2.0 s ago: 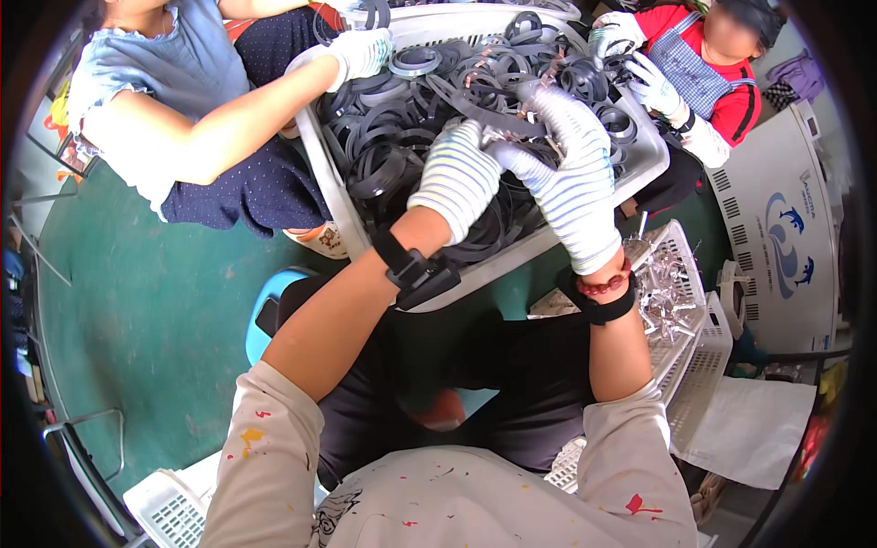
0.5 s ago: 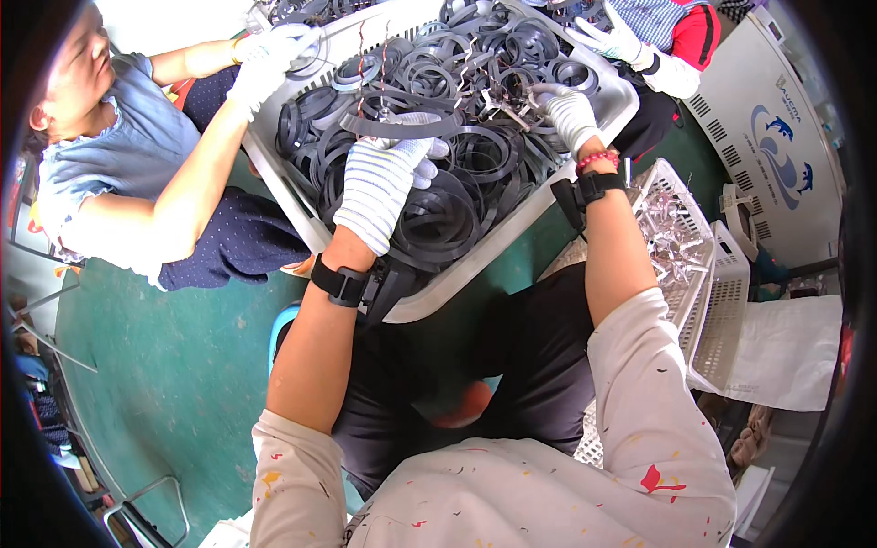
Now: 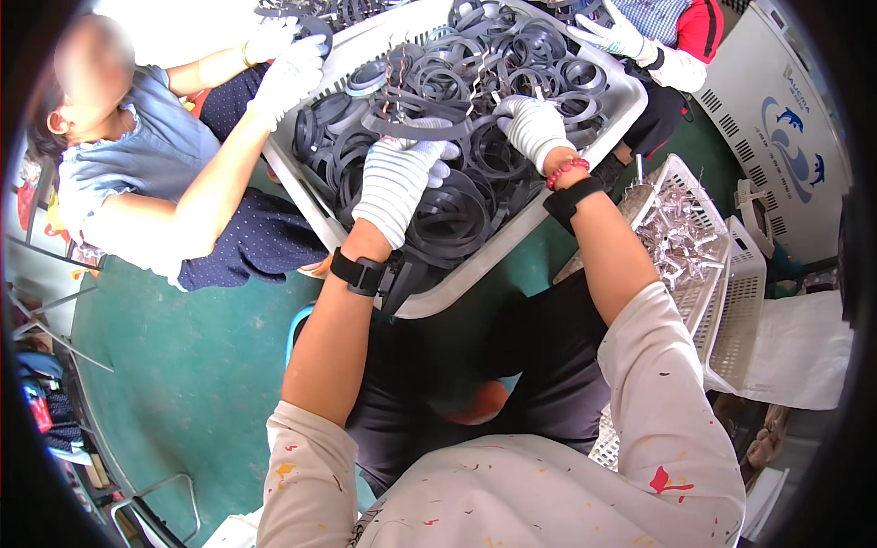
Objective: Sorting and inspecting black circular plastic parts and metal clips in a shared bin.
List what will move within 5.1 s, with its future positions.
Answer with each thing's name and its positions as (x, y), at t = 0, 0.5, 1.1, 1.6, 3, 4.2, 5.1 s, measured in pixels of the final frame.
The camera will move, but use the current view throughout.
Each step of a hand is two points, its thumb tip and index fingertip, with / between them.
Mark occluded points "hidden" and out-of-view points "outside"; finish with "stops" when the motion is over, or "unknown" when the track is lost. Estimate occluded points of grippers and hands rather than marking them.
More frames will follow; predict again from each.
wavy-pronged metal clip rack: (428, 104) (475, 125) (449, 122) (430, 127) (446, 115) (459, 101) (443, 109)
black plastic ring: (415, 129) (455, 147) (433, 138) (417, 132) (434, 147) (439, 127) (434, 133)
black plastic ring: hidden (517, 94) (500, 98) (461, 117) (431, 99) (442, 89) (432, 91)
left hand: (440, 138)/(447, 129) (444, 164)/(432, 160) (423, 152)/(420, 146) (388, 150)/(393, 145) (449, 176)/(482, 179) (455, 142)/(481, 156) (445, 147)/(483, 164)
right hand: (500, 119)/(498, 113) (539, 73)/(533, 65) (507, 124)/(480, 78) (479, 144)/(445, 88) (521, 105)/(505, 71) (501, 103)/(496, 74) (518, 100)/(499, 77)

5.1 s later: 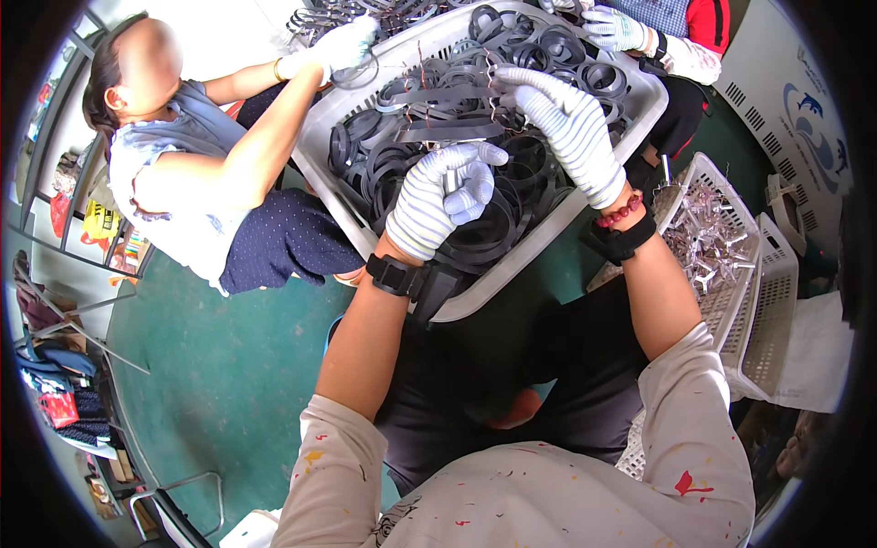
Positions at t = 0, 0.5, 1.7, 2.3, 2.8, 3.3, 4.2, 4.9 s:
wavy-pronged metal clip rack: (456, 110) (392, 110) (525, 105) (363, 129) hidden hidden (583, 354) (396, 71)
black plastic ring: (451, 133) (402, 123) (525, 111) hidden hidden hidden (553, 356) (413, 93)
black plastic ring: (445, 95) (380, 94) hidden hidden hidden hidden (593, 354) (394, 61)
black plastic ring: hidden hidden (611, 70) (531, 491) outside (204, 353) hidden (531, 79)
left hand: (462, 145)/(498, 159) (437, 126)/(457, 122) (538, 131)/(548, 127) (329, 276)/(322, 256) (423, 372)/(418, 360) (656, 354)/(652, 349) (526, 389)/(520, 382) (445, 76)/(457, 66)
right hand: (520, 96)/(505, 78) (541, 114)/(538, 106) (632, 89)/(631, 90) (128, 503)/(122, 489) outside (250, 391)/(253, 380) unknown

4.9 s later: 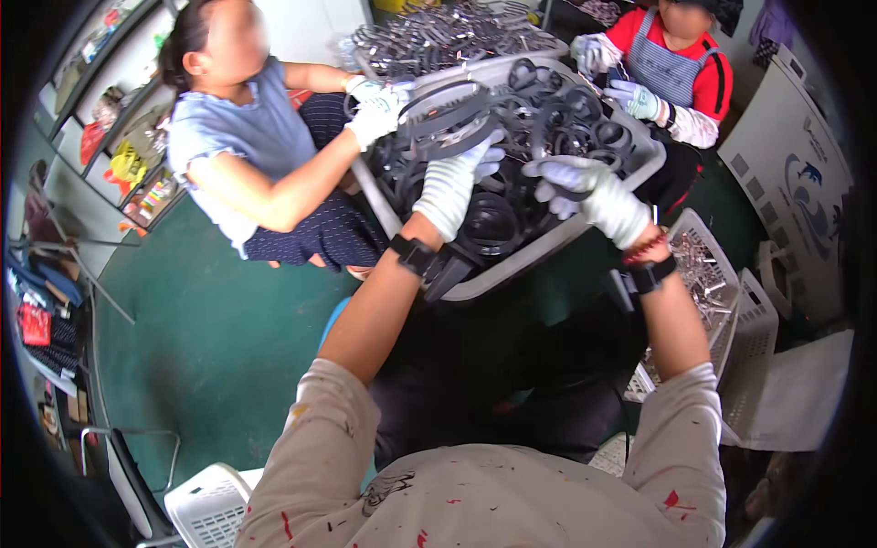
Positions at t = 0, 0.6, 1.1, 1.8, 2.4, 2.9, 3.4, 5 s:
wavy-pronged metal clip rack: (447, 121) (450, 145) (502, 177) (493, 179) (485, 152) (486, 155) (483, 152) (630, 527)
black plastic ring: (456, 141) (452, 169) (483, 189) (475, 186) (477, 181) (476, 180) (475, 175) (621, 531)
black plastic ring: (447, 112) (455, 145) (505, 176) (498, 175) (486, 150) (488, 146) (484, 149) (633, 527)
black plastic ring: (545, 148) (514, 164) (533, 158) (518, 159) (489, 132) (492, 130) (490, 125) (643, 524)
left hand: (483, 134)/(493, 125) (468, 172)/(470, 175) (478, 201)/(475, 195) (468, 200)/(468, 194) (498, 200)/(508, 200) (496, 201)/(512, 199) (493, 191)/(495, 213) (524, 191)/(531, 180)
right hand: (551, 166)/(534, 175) (533, 153)/(514, 170) (549, 145)/(542, 137) (544, 156)/(528, 164) (534, 162)/(530, 142) (526, 159)/(538, 155) (526, 166)/(532, 158) (611, 522)/(607, 522)

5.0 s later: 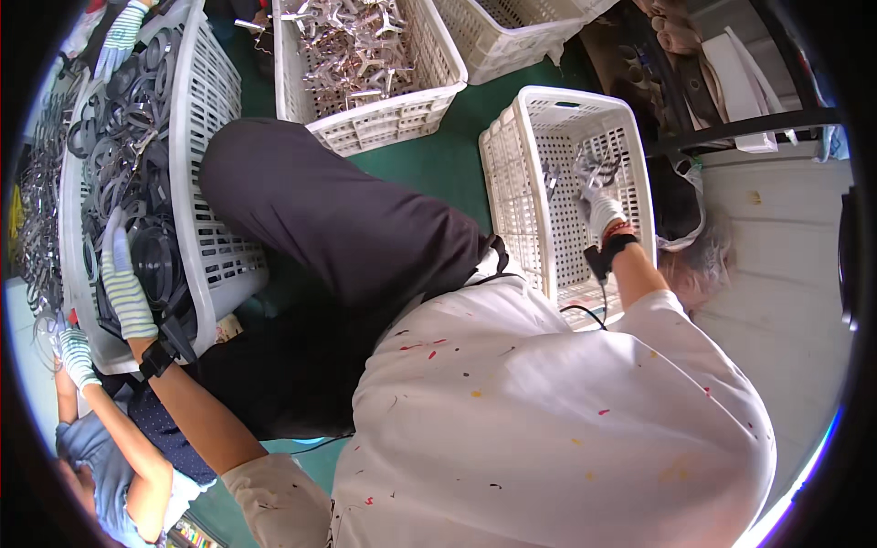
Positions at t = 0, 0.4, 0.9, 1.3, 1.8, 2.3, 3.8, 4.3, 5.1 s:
wavy-pronged metal clip rack: (598, 167) (563, 215) hidden hidden hidden hidden hidden hidden hidden
black plastic ring: (596, 178) (563, 223) hidden hidden hidden hidden hidden hidden hidden
black plastic ring: (599, 164) (565, 214) hidden hidden hidden hidden hidden hidden hidden
black plastic ring: (602, 153) (566, 206) hidden hidden hidden hidden hidden hidden hidden
wavy-pronged metal clip rack: hidden hidden (126, 155) (126, 155) (150, 135) (85, 223) (94, 236) (117, 226) (100, 250)
black plastic ring: hidden hidden hidden hidden hidden hidden (81, 190) (78, 232) (65, 263)
left hand: (115, 238)/(116, 216) (104, 263)/(103, 250) (98, 278)/(99, 264) (102, 277)/(99, 264) (110, 266)/(103, 255) (103, 257)/(103, 244) (116, 256)/(110, 244) (132, 247)/(135, 248) (118, 262)/(120, 261)
right hand: (578, 184)/(576, 188) (547, 241)/(555, 231) (540, 102)/(527, 117) (102, 141)/(107, 138) (154, 135)/(159, 123) (80, 216)/(91, 219) (82, 159)/(88, 166) (74, 206)/(77, 210) (72, 253)/(66, 239)

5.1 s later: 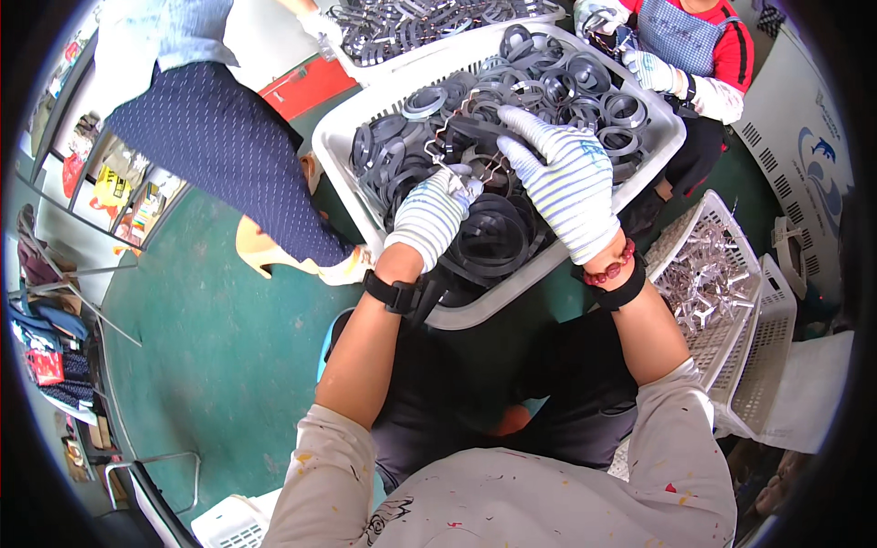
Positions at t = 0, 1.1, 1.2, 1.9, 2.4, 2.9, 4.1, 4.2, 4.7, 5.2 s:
wavy-pronged metal clip rack: (469, 147) (462, 149) (479, 150) (456, 141) (439, 134) (393, 138) (403, 143) (392, 135) (443, 142) (564, 156)
black plastic ring: (482, 132) (461, 160) (479, 161) (459, 153) (438, 148) (396, 144) (403, 154) (396, 149) (438, 173) (445, 174)
black plastic ring: hidden hidden hidden hidden hidden hidden (490, 170) (521, 156) (511, 155) (512, 153)
left hand: (477, 188)/(469, 181) (464, 186)/(469, 189) (483, 189)/(484, 187) (474, 179)/(491, 175) (455, 171)/(478, 167) (425, 154)/(440, 148) (437, 162)/(444, 148) (430, 159)/(437, 143) (439, 177)/(444, 163) (510, 177)/(516, 169)
right hand: (503, 149)/(507, 129) (446, 183)/(468, 147) (457, 182)/(482, 145) (469, 174)/(483, 137) (489, 176)/(487, 114) (504, 215)/(508, 192) (489, 172)/(486, 158) (516, 144)/(516, 135) (529, 148)/(524, 142) (605, 116)/(590, 110)

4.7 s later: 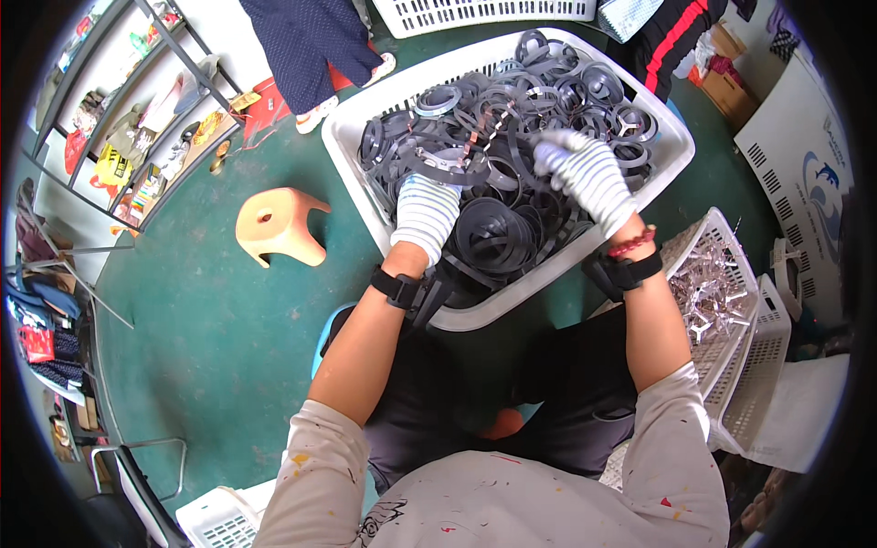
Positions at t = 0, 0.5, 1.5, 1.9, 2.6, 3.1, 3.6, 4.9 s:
wavy-pronged metal clip rack: (452, 141) (573, 161) (503, 167) (492, 157) (475, 128) (470, 127) (471, 130) (512, 146)
black plastic ring: (445, 171) (453, 173) (468, 176) (461, 175) (462, 159) (475, 157) (468, 163) (480, 171)
black plastic ring: (521, 158) (523, 155) (528, 148) (522, 144) (480, 132) (477, 122) (472, 122) (504, 154)
left hand: (447, 175)/(452, 162) (518, 179)/(524, 171) (467, 186)/(466, 181) (470, 182)/(483, 177) (477, 175)/(484, 167) (510, 190)/(528, 189) (500, 190)/(524, 197) (479, 191)/(472, 188)
right hand: (539, 152)/(534, 146) (616, 124)/(600, 118) (543, 195)/(536, 166) (548, 196)/(531, 163) (511, 162)/(508, 90) (497, 176)/(514, 109) (527, 176)/(520, 112) (579, 123)/(565, 118)

